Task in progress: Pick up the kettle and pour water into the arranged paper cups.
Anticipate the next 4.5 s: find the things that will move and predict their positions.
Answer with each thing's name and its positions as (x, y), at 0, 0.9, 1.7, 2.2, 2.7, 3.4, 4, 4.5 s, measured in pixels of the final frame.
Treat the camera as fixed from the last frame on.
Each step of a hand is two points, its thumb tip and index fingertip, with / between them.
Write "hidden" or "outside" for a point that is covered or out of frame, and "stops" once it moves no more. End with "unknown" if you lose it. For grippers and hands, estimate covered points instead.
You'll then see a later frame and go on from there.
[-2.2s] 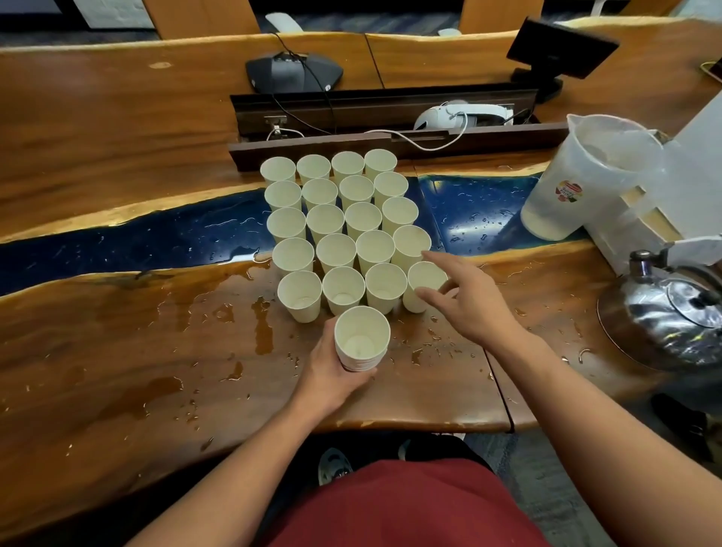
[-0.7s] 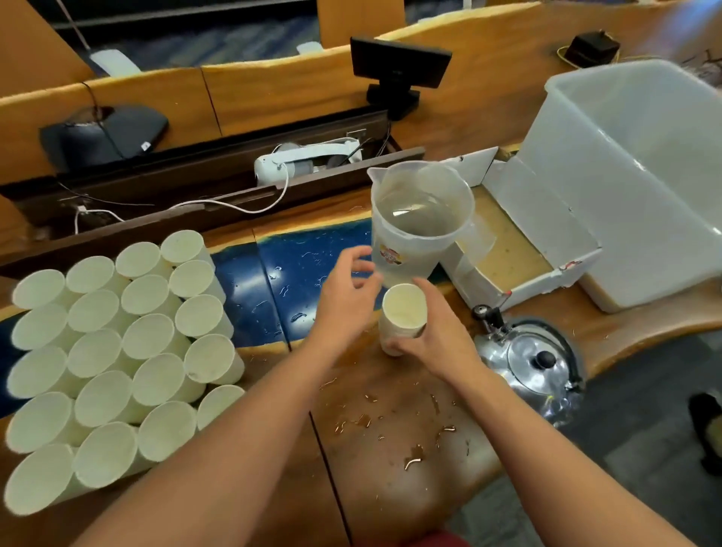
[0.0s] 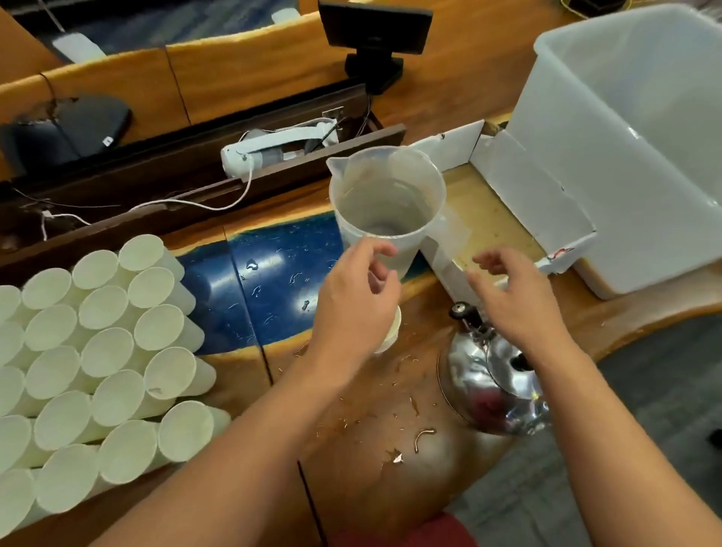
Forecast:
stainless steel kettle: (496, 378) (506, 389) outside outside outside outside outside outside
left hand: (393, 271)/(398, 251) (491, 407)/(511, 353) (63, 523)/(85, 495) outside outside outside outside outside
right hand: (467, 266)/(473, 258) (519, 356)/(523, 368) (192, 482)/(216, 480) outside outside outside outside outside

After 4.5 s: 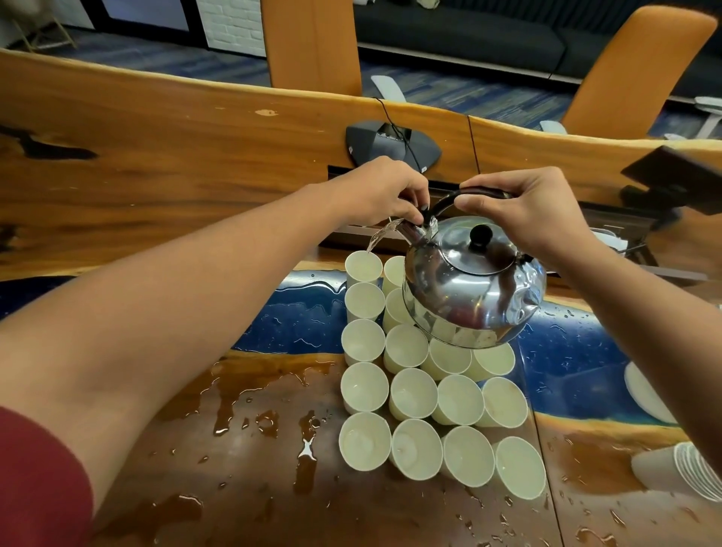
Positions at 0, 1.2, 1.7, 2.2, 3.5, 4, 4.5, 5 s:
stainless steel kettle: (474, 277) (515, 271) (521, 283) (523, 285) (565, 284) (567, 289) (574, 292) (578, 291)
left hand: (420, 216)/(427, 208) (470, 195)/(478, 187) (472, 212)/(478, 206) (472, 214)/(478, 208) (522, 207)/(528, 201) (521, 217)/(526, 211) (524, 220)/(529, 214) (525, 220)/(532, 215)
right hand: (459, 198)/(461, 182) (519, 182)/(523, 167) (520, 197)/(520, 183) (517, 200)/(520, 183) (581, 193)/(583, 182) (575, 204)/(580, 188) (577, 205)/(582, 187) (581, 206)/(584, 188)

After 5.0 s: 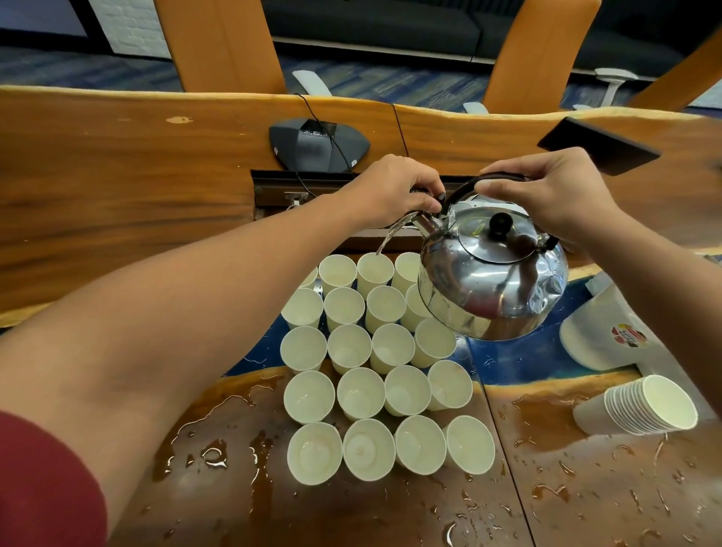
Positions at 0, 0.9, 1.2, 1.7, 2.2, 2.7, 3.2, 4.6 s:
stainless steel kettle: (492, 267) (510, 268) (521, 273) (523, 281) (528, 281) (528, 283) (519, 268) (396, 317)
left hand: (436, 204)/(443, 198) (464, 195)/(469, 188) (472, 205)/(477, 199) (472, 216)/(478, 211) (476, 217)/(480, 213) (476, 217)/(483, 214) (476, 198)/(480, 188) (331, 244)/(337, 234)
right hand: (479, 185)/(481, 167) (512, 178)/(514, 165) (521, 187)/(522, 176) (518, 200)/(520, 188) (521, 200)/(523, 184) (520, 202)/(522, 187) (523, 185)/(529, 172) (365, 231)/(370, 216)

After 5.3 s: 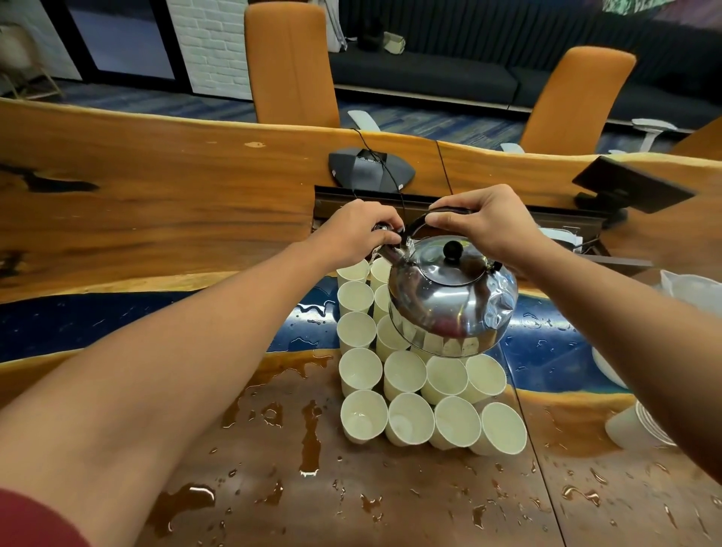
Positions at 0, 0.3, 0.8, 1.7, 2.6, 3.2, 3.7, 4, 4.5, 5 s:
stainless steel kettle: (451, 292) (454, 291) (454, 291) (486, 290) (504, 303) (506, 304) (527, 304) (540, 311) (546, 313) (548, 315)
left hand: (398, 235)/(401, 227) (400, 234)/(403, 228) (400, 234)/(403, 228) (432, 230)/(436, 225) (446, 244)/(451, 236) (455, 241)/(459, 234) (474, 239)/(478, 232) (484, 247)/(489, 240) (488, 251)/(493, 243) (491, 252)/(496, 244)
right hand: (427, 216)/(430, 207) (431, 216)/(431, 207) (429, 215)/(431, 206) (473, 211)/(473, 202) (480, 225)/(482, 218) (497, 226)/(497, 220) (519, 222)/(518, 218) (523, 231)/(522, 225) (525, 233)/(526, 227) (528, 234)/(529, 227)

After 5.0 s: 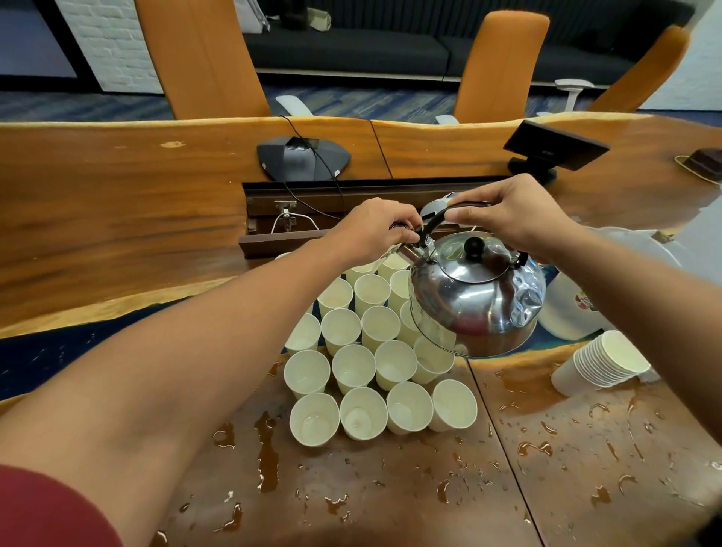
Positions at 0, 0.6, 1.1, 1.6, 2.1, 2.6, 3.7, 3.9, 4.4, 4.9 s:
stainless steel kettle: (476, 290) (472, 286) (496, 286) (506, 292) (512, 294) (514, 294) (493, 297) (476, 306) (424, 346) (401, 349)
left hand: (416, 234)/(421, 225) (421, 222)/(425, 215) (441, 224)/(446, 218) (449, 233)/(453, 227) (452, 236)/(457, 229) (455, 237)/(460, 230) (453, 243)/(447, 221) (445, 247)/(444, 211) (404, 258)/(388, 250) (380, 264)/(367, 258)
right hand: (444, 213)/(446, 205) (456, 201)/(458, 198) (480, 203)/(479, 198) (486, 213)/(486, 205) (490, 214)/(489, 209) (491, 216)/(492, 210) (488, 216)/(488, 203) (469, 221)/(471, 208) (412, 262)/(409, 245) (391, 262)/(386, 244)

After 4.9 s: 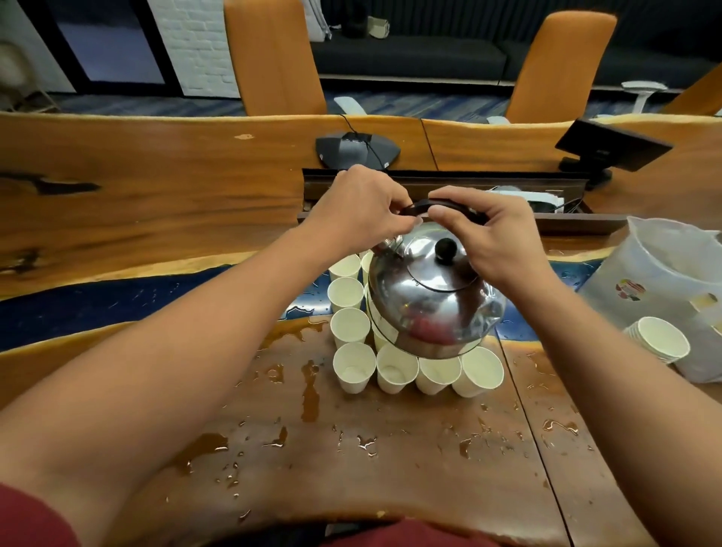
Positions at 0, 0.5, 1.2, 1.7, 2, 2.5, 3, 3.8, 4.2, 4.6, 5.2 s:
stainless steel kettle: (435, 286) (421, 299) (413, 287) (423, 284) (427, 284) (432, 285) (434, 284) (429, 280) (457, 272) (478, 284) (485, 289)
left hand: (423, 214)/(412, 212) (399, 234)/(390, 231) (388, 233)/(385, 230) (394, 231)/(388, 230) (395, 230)/(389, 229) (399, 232)/(394, 227) (399, 230)/(394, 227) (405, 221)/(398, 218) (432, 208)/(423, 209) (451, 220)/(442, 220) (455, 230)/(445, 232)
right hand: (432, 210)/(429, 196) (402, 224)/(401, 215) (388, 218)/(387, 207) (390, 215)/(391, 206) (393, 215)/(394, 206) (395, 214)/(395, 207) (397, 213)/(397, 206) (404, 205)/(406, 197) (431, 191)/(435, 185) (450, 205)/(452, 196) (454, 214)/(454, 207)

